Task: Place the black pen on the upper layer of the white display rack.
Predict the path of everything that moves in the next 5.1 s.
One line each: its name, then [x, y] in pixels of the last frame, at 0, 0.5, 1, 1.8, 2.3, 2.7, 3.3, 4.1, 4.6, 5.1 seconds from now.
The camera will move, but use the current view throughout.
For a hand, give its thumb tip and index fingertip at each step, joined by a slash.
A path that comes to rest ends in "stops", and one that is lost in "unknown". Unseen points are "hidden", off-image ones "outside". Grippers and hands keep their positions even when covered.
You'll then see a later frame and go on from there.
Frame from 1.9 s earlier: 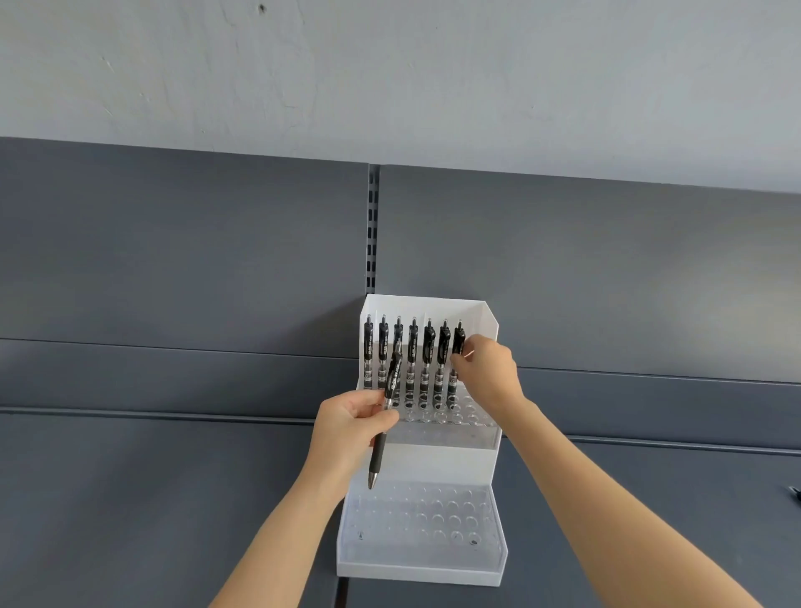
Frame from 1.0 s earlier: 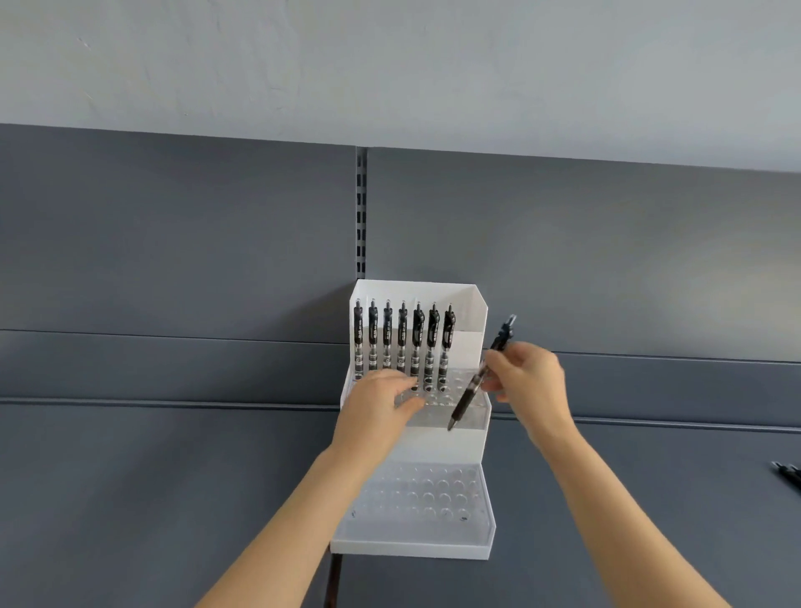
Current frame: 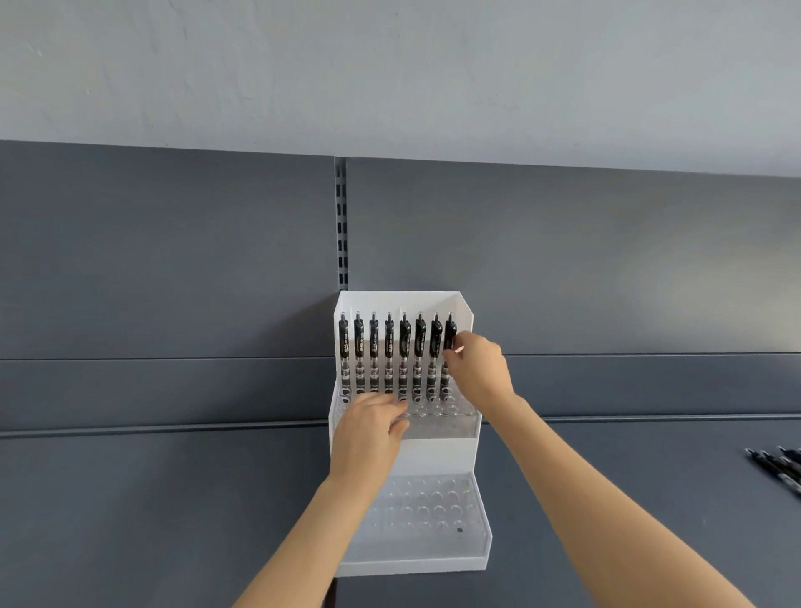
black click pen: hidden hidden hidden hidden hidden hidden outside outside [760, 483] [605, 399]
black click pen: hidden hidden hidden hidden hidden hidden outside [800, 515] [631, 493] [479, 436]
black click pen: hidden hidden hidden hidden hidden [768, 470] outside [722, 515] [585, 479] [449, 434]
black click pen: hidden hidden hidden hidden hidden [762, 468] outside [718, 529] [577, 492] [440, 439]
left hand: [403, 406]/[406, 384] [493, 434]/[495, 414] [784, 553]/[761, 522] outside outside/[789, 488] [768, 485]/[765, 484] outside [736, 499]/[735, 512] [590, 469]/[608, 476] [456, 417]/[465, 421]
right hand: [453, 351]/[453, 355] [613, 455]/[607, 425] outside outside outside outside outside [744, 519]/[791, 520] [610, 478]/[639, 492] [545, 402]/[534, 410]

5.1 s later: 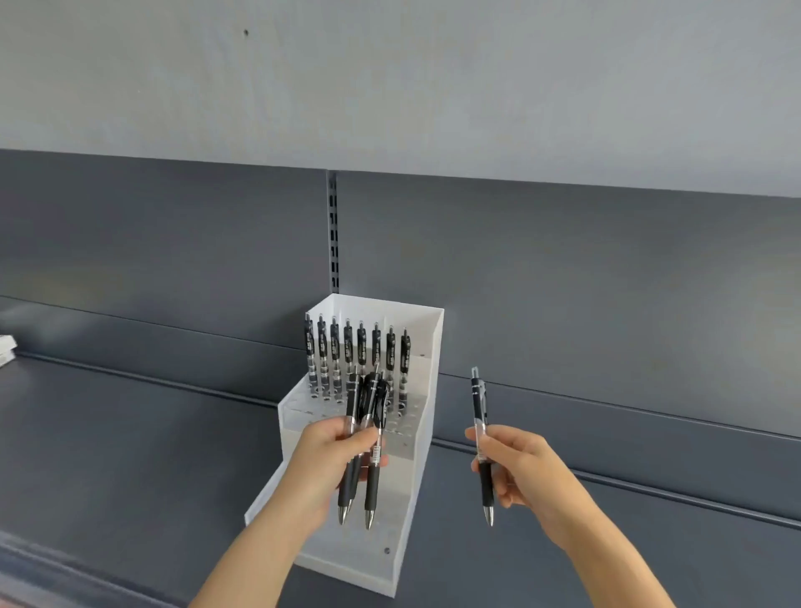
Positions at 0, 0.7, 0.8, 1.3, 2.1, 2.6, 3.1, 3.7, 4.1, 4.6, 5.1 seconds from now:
black click pen: [482, 445] [417, 343] [408, 347] [399, 370] [268, 353] stops
black click pen: [376, 454] [282, 378] [281, 375] [282, 376] [191, 412] [293, 334] [273, 359] [230, 347] stops
black click pen: [360, 445] hidden hidden hidden [209, 406] [204, 391] [209, 392] [212, 396] [231, 403] [294, 337] [295, 360]
black click pen: [349, 448] hidden hidden hidden [236, 408] [223, 399] [222, 406] [233, 407] [251, 413] [234, 401] [244, 398]
left hand: [374, 431]/[381, 437] [314, 392]/[288, 411] [314, 389]/[287, 408] [312, 388]/[288, 407] [260, 396]/[266, 403] [238, 386]/[255, 383] [235, 400]/[244, 397] [252, 405]/[253, 403] [269, 404]/[278, 404] [243, 386]/[243, 394] [245, 388]/[251, 388]
right hand: [475, 439]/[463, 444] [438, 358]/[430, 357] [428, 360]/[425, 363] [422, 386]/[426, 394] [265, 390]/[255, 407] [340, 330]/[339, 329] [310, 351]/[321, 349] [271, 374]/[268, 391] [273, 372]/[272, 398] [329, 329]/[328, 338] [323, 352]/[327, 359]

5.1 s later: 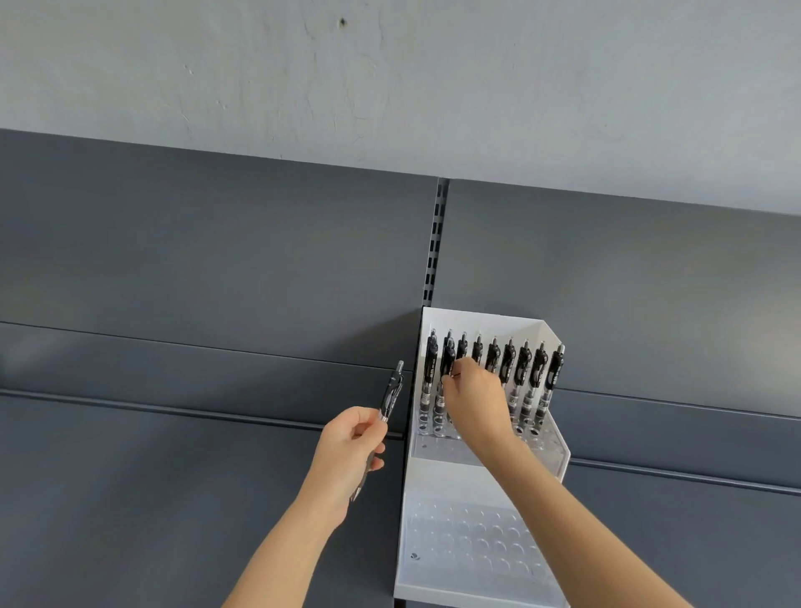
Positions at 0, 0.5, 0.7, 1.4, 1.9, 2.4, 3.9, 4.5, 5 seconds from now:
black click pen: [378, 430] [381, 426] [410, 437] [498, 361] [457, 385] stops
left hand: [381, 419]/[389, 419] [384, 414]/[392, 410] [413, 417]/[426, 416] [439, 427]/[443, 406] [437, 424]/[442, 405] [431, 427]/[437, 411] outside outside outside
right hand: [451, 372]/[451, 379] [448, 391]/[453, 384] [435, 401]/[429, 407] [509, 349]/[501, 357] [465, 375]/[468, 387] [522, 420]/[515, 432] outside outside outside

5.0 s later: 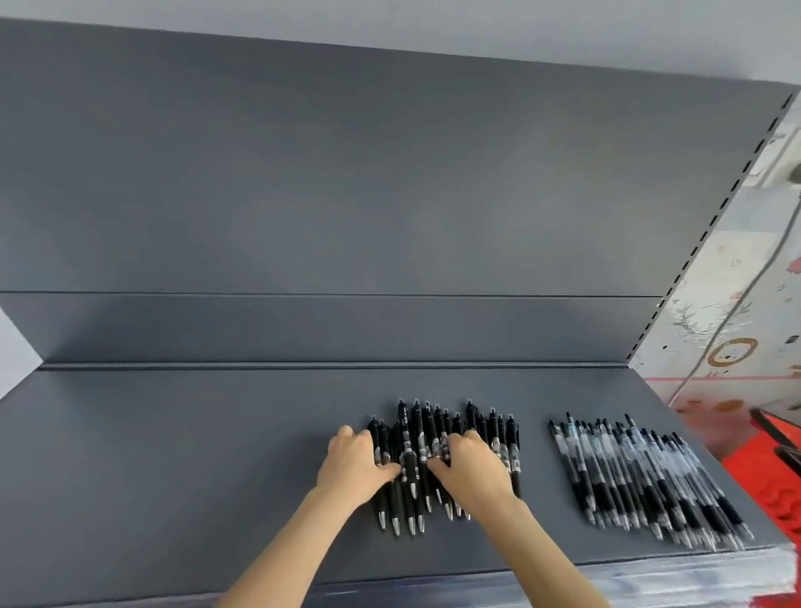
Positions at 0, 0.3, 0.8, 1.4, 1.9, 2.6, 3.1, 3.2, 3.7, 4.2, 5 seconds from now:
black click pen: hidden hidden [465, 455] [385, 475] outside outside outside outside outside outside outside
black click pen: hidden hidden [453, 449] [372, 472] outside outside outside outside outside outside outside
black click pen: hidden [373, 437] [351, 440] [270, 491] outside outside outside outside outside outside outside
black click pen: hidden [364, 435] [341, 444] [259, 502] outside outside outside outside outside outside outside
left hand: [399, 461]/[374, 456] [362, 460]/[361, 444] [352, 435]/[368, 425] [282, 466]/[297, 461] outside outside outside outside outside outside outside
right hand: [434, 452]/[447, 458] [454, 464]/[463, 460] [443, 435]/[446, 450] [362, 458]/[367, 474] outside outside outside outside outside outside outside

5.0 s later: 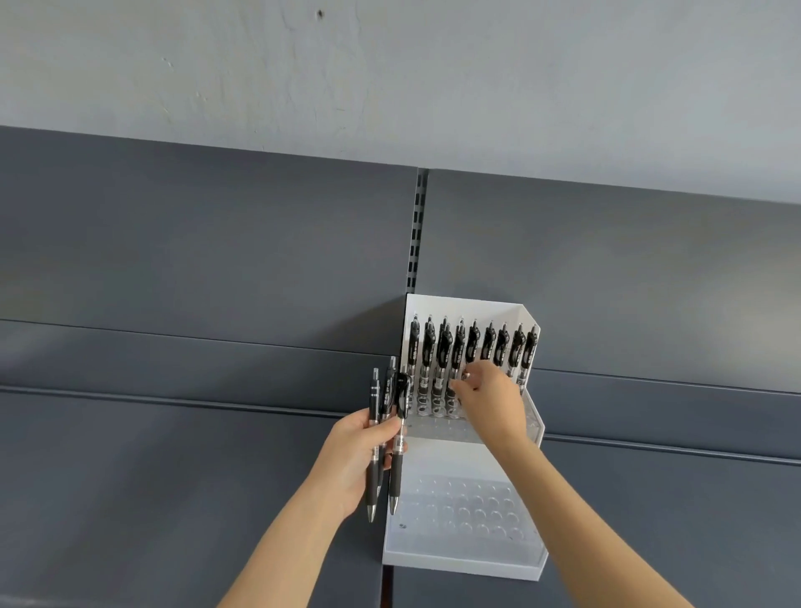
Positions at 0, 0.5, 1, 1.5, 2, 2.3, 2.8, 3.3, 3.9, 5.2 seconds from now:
black click pen: [398, 443] [436, 442] [497, 349] [470, 370] stops
black click pen: [384, 426] [406, 442] [400, 424] [401, 433] [433, 441] [466, 437] [523, 349] [483, 371] stops
black click pen: [373, 445] [393, 453] [386, 447] [383, 451] [414, 457] [414, 456] [402, 442] [407, 440] [423, 450] [499, 368]
left hand: [402, 422]/[406, 422] [429, 420]/[434, 424] [410, 416]/[417, 419] [406, 426]/[419, 423] [441, 433]/[452, 428] [442, 431]/[452, 425] [408, 419]/[426, 410] [415, 424]/[421, 411] [434, 428]/[431, 409] [454, 406]/[458, 387]
right hand: [458, 378]/[458, 375] [443, 396]/[454, 421] [507, 336]/[504, 345] [478, 359]/[481, 367] [452, 395]/[444, 409] [476, 400]/[476, 420] [537, 337]/[533, 352] [493, 360]/[498, 374] [483, 404]/[477, 406] [509, 348]/[514, 360]

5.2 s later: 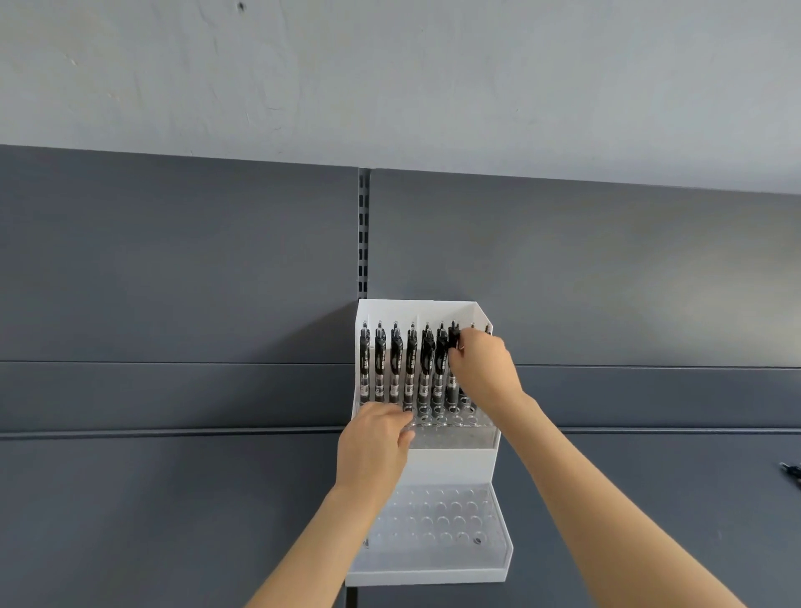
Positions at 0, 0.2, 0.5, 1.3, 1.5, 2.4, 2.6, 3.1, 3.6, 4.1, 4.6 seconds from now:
left hand: [410, 412]/[415, 392] [411, 413]/[414, 391] [410, 414]/[415, 392] [521, 520]/[523, 492] [626, 530]/[609, 493] outside outside/[794, 485] outside outside outside outside
right hand: [462, 348]/[467, 361] [464, 359]/[468, 372] [465, 360]/[468, 372] [642, 523]/[636, 484] [756, 572]/[744, 518] outside outside outside outside outside outside

